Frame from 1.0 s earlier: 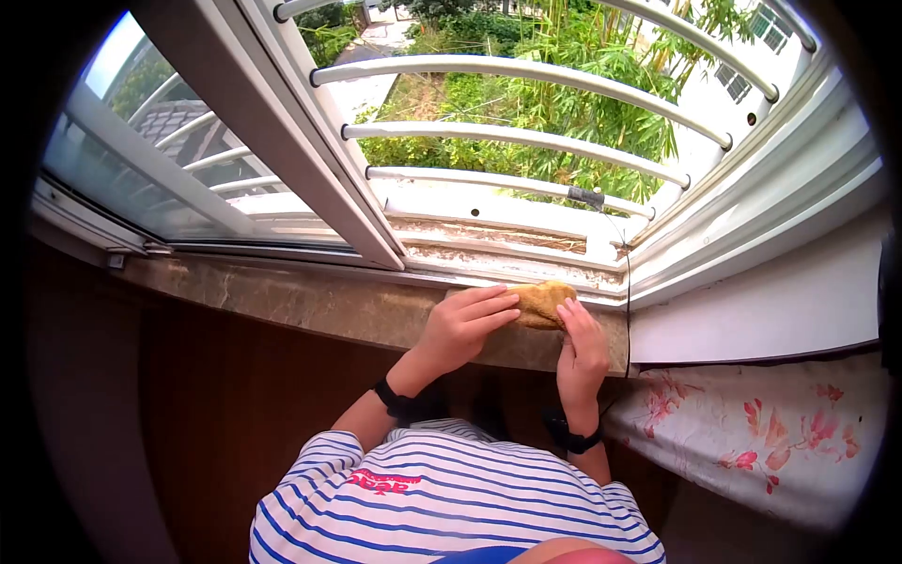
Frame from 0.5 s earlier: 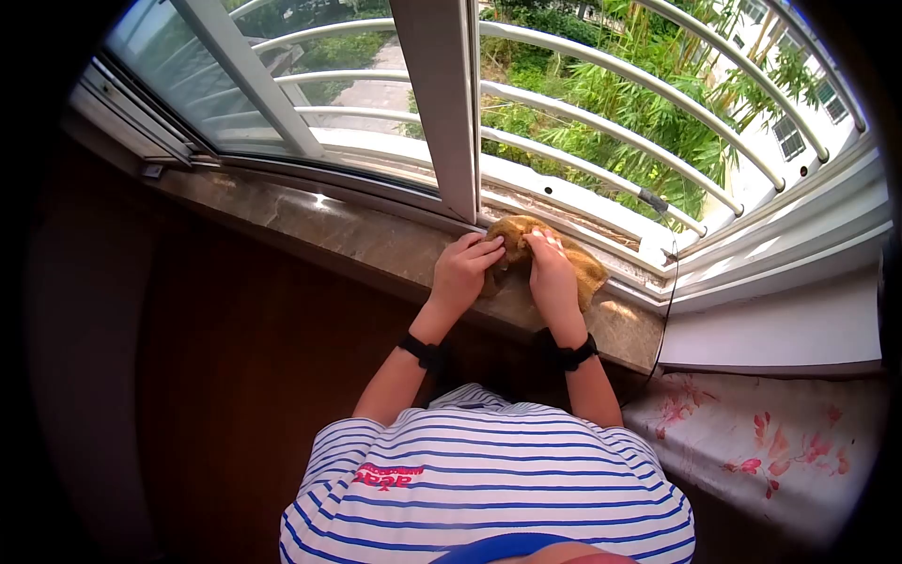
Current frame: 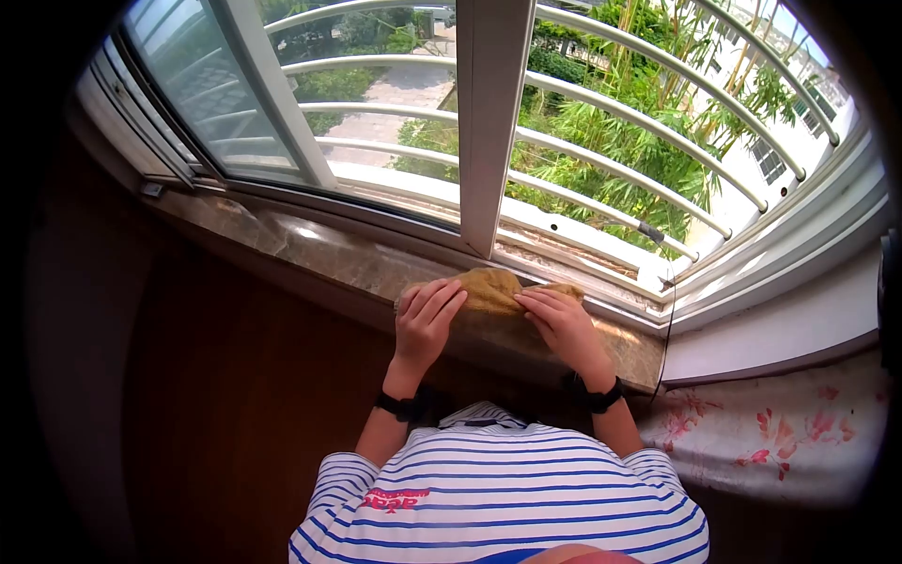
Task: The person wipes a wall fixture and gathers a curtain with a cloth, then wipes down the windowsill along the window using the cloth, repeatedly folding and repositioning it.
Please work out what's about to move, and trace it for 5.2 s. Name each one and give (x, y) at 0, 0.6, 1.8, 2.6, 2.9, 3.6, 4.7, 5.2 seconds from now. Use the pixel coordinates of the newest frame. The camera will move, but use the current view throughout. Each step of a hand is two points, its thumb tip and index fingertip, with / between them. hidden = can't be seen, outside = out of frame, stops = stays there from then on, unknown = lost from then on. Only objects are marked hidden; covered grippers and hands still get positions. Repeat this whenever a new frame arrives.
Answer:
mustard-yellow cleaning cloth: (493, 295) (495, 313) (529, 333) (555, 320) (605, 327) (557, 313) (540, 331) (381, 311)
left hand: (446, 302)/(460, 290) (425, 297)/(419, 279) (447, 313)/(456, 295) (526, 315)/(530, 290) (580, 335)/(592, 309) (507, 314)/(523, 295) (550, 346)/(551, 316) (380, 333)/(379, 301)
right hand: (529, 317)/(523, 300) (563, 322)/(566, 307) (614, 375)/(608, 360) (580, 351)/(573, 329) (638, 352)/(632, 331) (586, 345)/(585, 324) (561, 351)/(572, 325) (388, 338)/(402, 301)

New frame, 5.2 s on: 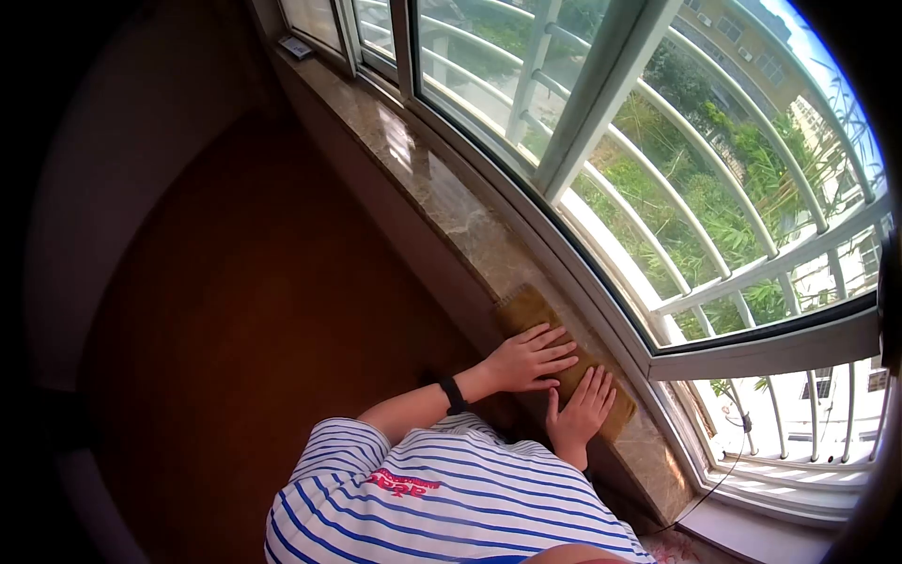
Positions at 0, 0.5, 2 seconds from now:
mustard-yellow cleaning cloth: (568, 361) (479, 258) (289, 79)
left hand: (555, 380)/(575, 354) (465, 278)/(479, 250) (277, 84)/(284, 74)
right hand: (557, 387)/(593, 366) (478, 278)/(494, 253) (292, 89)/(296, 75)

